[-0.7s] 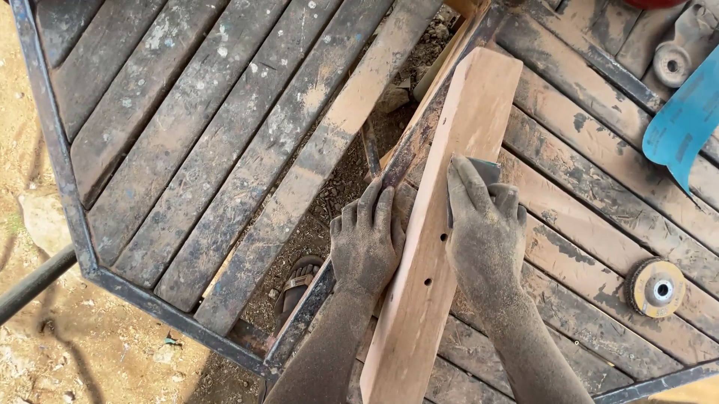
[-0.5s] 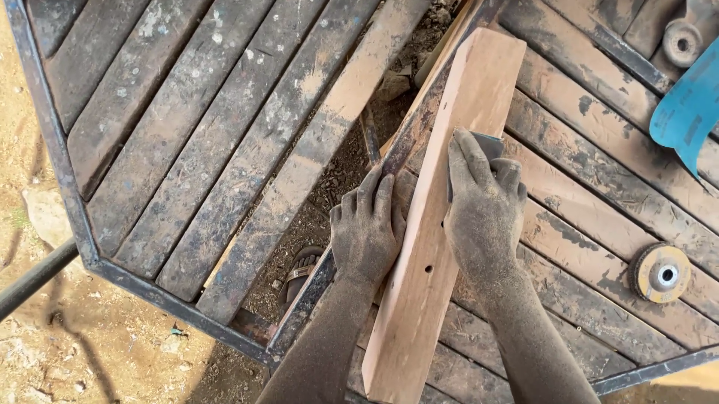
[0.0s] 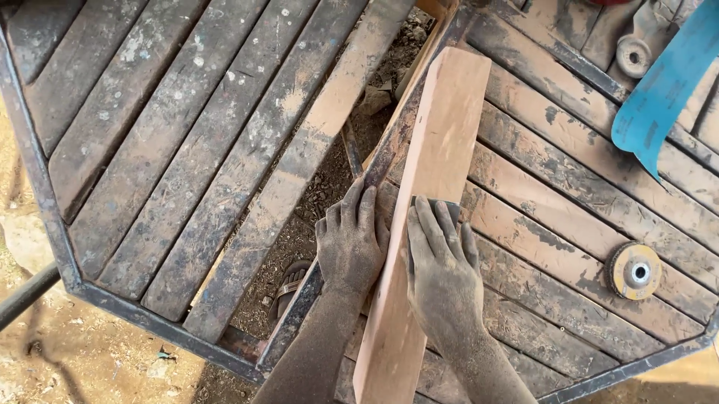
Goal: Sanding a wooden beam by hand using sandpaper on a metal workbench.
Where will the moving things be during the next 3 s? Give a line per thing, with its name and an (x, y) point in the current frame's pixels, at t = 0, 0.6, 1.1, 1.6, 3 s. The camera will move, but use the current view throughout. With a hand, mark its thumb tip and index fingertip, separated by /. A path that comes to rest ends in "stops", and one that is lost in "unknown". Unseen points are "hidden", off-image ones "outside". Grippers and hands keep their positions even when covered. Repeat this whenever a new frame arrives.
small dark piece of sandpaper: (445, 213) (423, 264) (478, 132) (430, 299) hidden
right hand: (406, 245)/(412, 210) (383, 312)/(392, 270) (438, 153)/(452, 122) (393, 343)/(398, 302) unknown

